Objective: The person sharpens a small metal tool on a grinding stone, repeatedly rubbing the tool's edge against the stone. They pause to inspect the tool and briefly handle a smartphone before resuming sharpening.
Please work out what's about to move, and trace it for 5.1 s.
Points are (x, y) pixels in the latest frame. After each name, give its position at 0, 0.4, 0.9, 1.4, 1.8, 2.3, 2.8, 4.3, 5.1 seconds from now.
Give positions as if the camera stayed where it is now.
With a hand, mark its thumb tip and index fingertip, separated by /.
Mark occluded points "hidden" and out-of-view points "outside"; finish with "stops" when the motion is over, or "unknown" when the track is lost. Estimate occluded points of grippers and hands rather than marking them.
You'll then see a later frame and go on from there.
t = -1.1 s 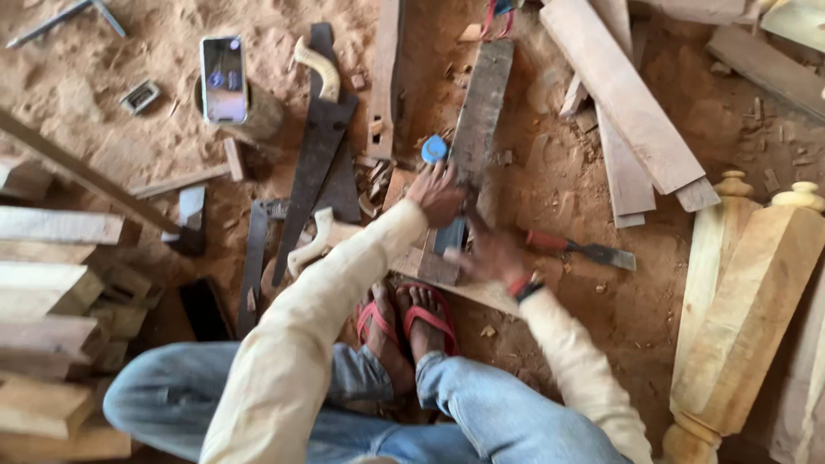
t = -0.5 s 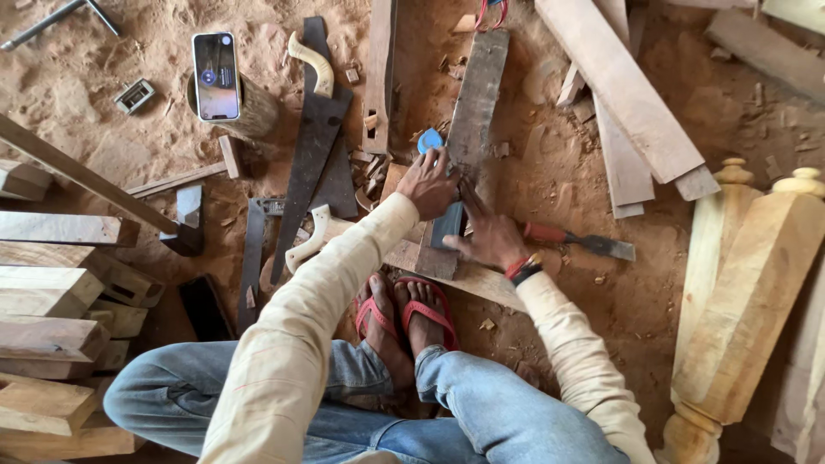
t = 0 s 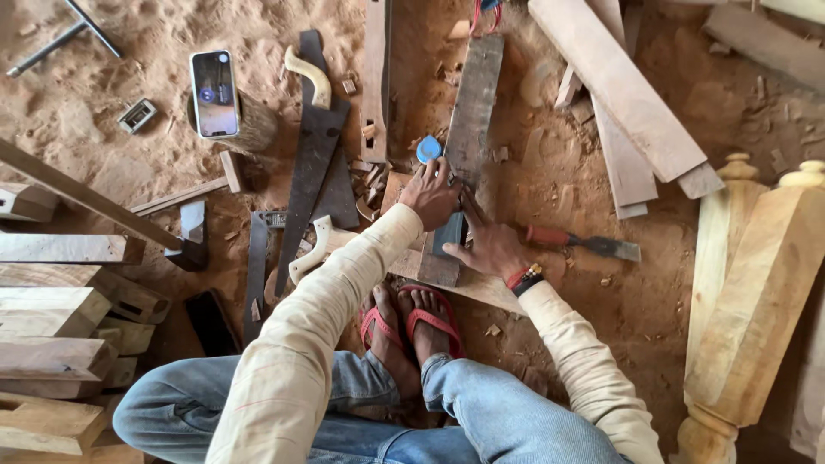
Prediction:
small metal chisel blade: (464, 202) (464, 230) (463, 240) (458, 253) (455, 251) (458, 252) (456, 241) (463, 233) (467, 187)
left hand: (459, 202)/(459, 180) (451, 226)/(457, 202) (452, 231)/(457, 207) (445, 251)/(455, 226) (445, 258)/(452, 237) (445, 244)/(456, 222) (444, 253)/(453, 231) (449, 233)/(457, 212) (453, 198)/(460, 177)
right hand: (442, 247)/(467, 189) (440, 279)/(465, 215) (438, 279)/(466, 222) (434, 298)/(458, 238) (435, 306)/(460, 246) (435, 295)/(463, 236) (437, 294)/(461, 234) (435, 276)/(456, 217) (444, 236)/(458, 190)

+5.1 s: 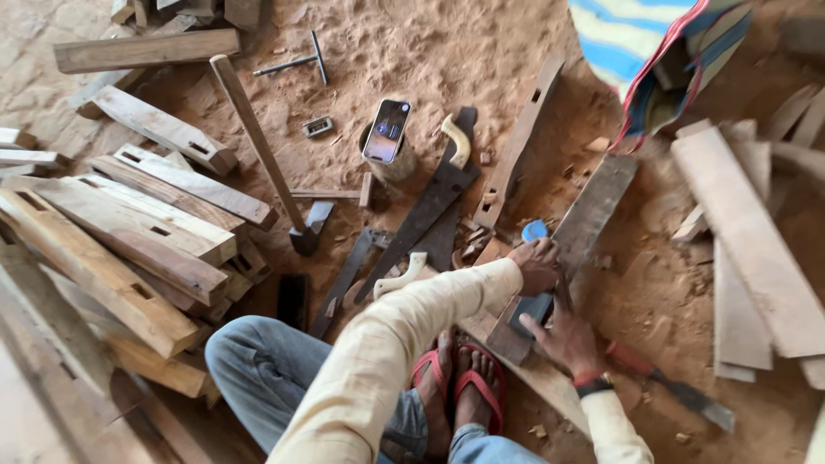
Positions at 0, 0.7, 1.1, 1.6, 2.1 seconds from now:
small metal chisel blade: (561, 281) (550, 312) (559, 286) (565, 291) (564, 292)
left hand: (544, 286)/(557, 270) (539, 306)/(552, 282) (541, 286)/(548, 282) (546, 289)/(550, 274) (551, 286)/(549, 276)
right hand: (522, 317)/(550, 281) (509, 342)/(551, 303) (522, 317)/(561, 272) (526, 321)/(565, 277) (526, 322)/(564, 279)

